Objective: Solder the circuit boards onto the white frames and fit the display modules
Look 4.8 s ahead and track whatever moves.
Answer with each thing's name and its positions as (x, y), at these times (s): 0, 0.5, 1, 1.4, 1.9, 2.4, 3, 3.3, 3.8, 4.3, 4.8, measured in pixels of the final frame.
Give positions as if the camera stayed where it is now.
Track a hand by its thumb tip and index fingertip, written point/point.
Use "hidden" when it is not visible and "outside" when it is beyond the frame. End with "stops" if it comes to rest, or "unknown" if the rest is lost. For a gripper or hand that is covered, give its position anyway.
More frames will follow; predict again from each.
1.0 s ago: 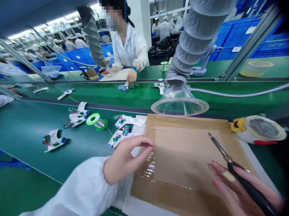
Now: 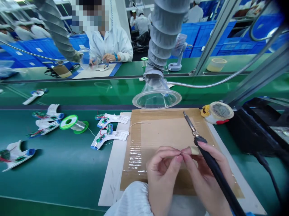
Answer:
black soldering iron: (203, 150) (207, 149) (223, 152) (206, 156) (188, 153) (186, 153) (190, 154) (191, 151) (192, 153) (183, 147) (179, 144)
white frame with circuit board: (112, 119) (118, 118) (139, 131) (161, 149) (158, 148) (161, 147) (162, 149) (161, 148) (156, 151) (155, 154) (154, 153)
white frame with circuit board: (107, 137) (107, 137) (107, 137) (107, 137) (107, 137) (107, 137) (107, 137) (107, 137) (107, 137) (111, 133) (112, 116)
thin silver solder wire strand: (139, 123) (139, 123) (139, 123) (139, 123) (139, 123) (139, 123) (139, 123) (139, 123) (147, 122) (140, 125) (148, 130)
left hand: (183, 157)/(184, 157) (120, 121)/(124, 116) (155, 140)/(165, 136) (169, 154)/(169, 146) (164, 155)/(170, 147) (170, 152)/(171, 150) (169, 148)/(169, 150) (168, 147)/(168, 147) (149, 124)/(149, 125) (116, 131)/(123, 124) (147, 129)/(148, 130)
right hand: (185, 154)/(195, 145) (188, 157)/(202, 145) (197, 156)/(215, 146) (189, 156)/(192, 148) (176, 151)/(175, 144) (175, 151)/(172, 145) (175, 151)/(175, 143) (176, 152)/(179, 141) (176, 154)/(177, 141) (174, 154)/(172, 140) (173, 149)/(171, 138)

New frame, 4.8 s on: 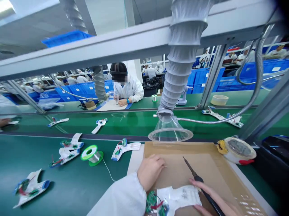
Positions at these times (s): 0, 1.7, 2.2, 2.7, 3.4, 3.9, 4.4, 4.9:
black soldering iron: (203, 189) hidden hidden hidden (212, 197) (207, 196) (210, 199) (220, 204)
white frame with circuit board: (174, 198) (175, 190) (176, 190) (174, 191) (174, 196) (177, 195) (179, 187) (178, 189)
thin silver solder wire strand: (163, 166) (151, 169) (151, 170) stops
left hand: (162, 163)/(164, 166) (177, 179)/(180, 184) (178, 181)/(181, 186) (150, 210)/(157, 215) (150, 185)/(152, 189) (170, 183)/(177, 187) (175, 182)/(179, 185) (179, 187)/(181, 193)

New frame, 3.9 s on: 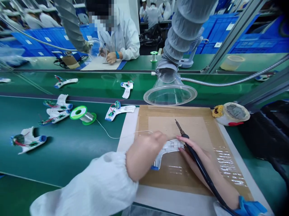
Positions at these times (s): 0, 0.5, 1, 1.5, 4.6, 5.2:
black soldering iron: (190, 148) (193, 151) (202, 155) (213, 160) (264, 156) (222, 168)
white frame with circuit board: (165, 149) (167, 144) (167, 147) (167, 147) (115, 82) (115, 82)
left hand: (160, 141)/(166, 143) (165, 139)/(167, 142) (167, 143)/(168, 147) (167, 142)/(168, 146) (139, 84)/(140, 86) (160, 134)/(160, 133)

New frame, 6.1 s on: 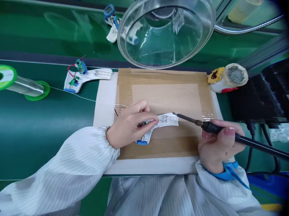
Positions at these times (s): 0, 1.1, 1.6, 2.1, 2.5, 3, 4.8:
black soldering iron: (221, 131) (207, 138) (208, 140) (206, 135) (206, 138) (209, 137) (214, 130)
thin silver solder wire strand: (124, 106) (126, 106) (125, 105) (125, 104) (126, 104) (125, 104) (132, 99)
left hand: (157, 121)/(159, 123) (158, 118)/(158, 120) (158, 117)/(158, 119) (158, 115)/(159, 117) (159, 115)/(159, 117) (158, 115)/(159, 117) (105, 128)/(111, 122)
right hand: (228, 126)/(209, 124) (202, 131)/(190, 130) (208, 135)/(195, 132) (206, 130)/(192, 126) (201, 132)/(190, 128) (207, 132)/(194, 129) (201, 127)/(201, 115)

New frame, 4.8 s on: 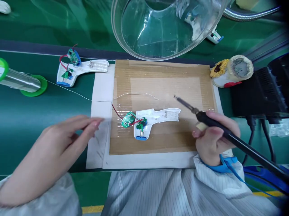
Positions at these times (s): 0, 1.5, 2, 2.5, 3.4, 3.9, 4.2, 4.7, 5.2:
black soldering iron: (216, 126) (189, 121) (202, 127) (218, 134) (189, 126) (207, 130) (210, 131) (193, 122) (201, 127)
left hand: (102, 123)/(109, 117) (156, 114)/(158, 117) (158, 115)/(159, 117) (158, 114)/(159, 118) (157, 113)/(158, 118) (158, 114)/(158, 118) (158, 114)/(158, 118) (156, 114)/(157, 118) (153, 115)/(155, 116)
right hand: (202, 122)/(203, 110) (176, 118)/(177, 106) unknown

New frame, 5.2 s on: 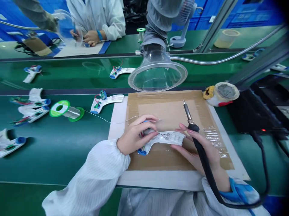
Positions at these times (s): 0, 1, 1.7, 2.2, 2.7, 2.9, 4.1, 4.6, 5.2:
black soldering iron: (198, 143) (208, 134) (213, 137) (193, 144) (195, 139) (193, 136) (202, 149) stops
white frame with circuit board: (157, 139) (78, 54) (101, 69) stops
white frame with circuit board: hidden hidden hidden (159, 143) (160, 141) (159, 140) (158, 137) stops
thin silver solder wire strand: (135, 117) (135, 117) (135, 117) (135, 117) (152, 116) (151, 117) (132, 120) stops
left hand: (157, 133)/(158, 134) (101, 60)/(94, 61) unknown
right hand: (174, 144)/(177, 132) (189, 142)/(201, 126) (191, 138)/(202, 123) (178, 148)/(181, 130) (179, 145)/(181, 125) (177, 142)/(178, 122) (197, 146)/(190, 142) (194, 148)/(188, 143) (198, 147)/(190, 140)

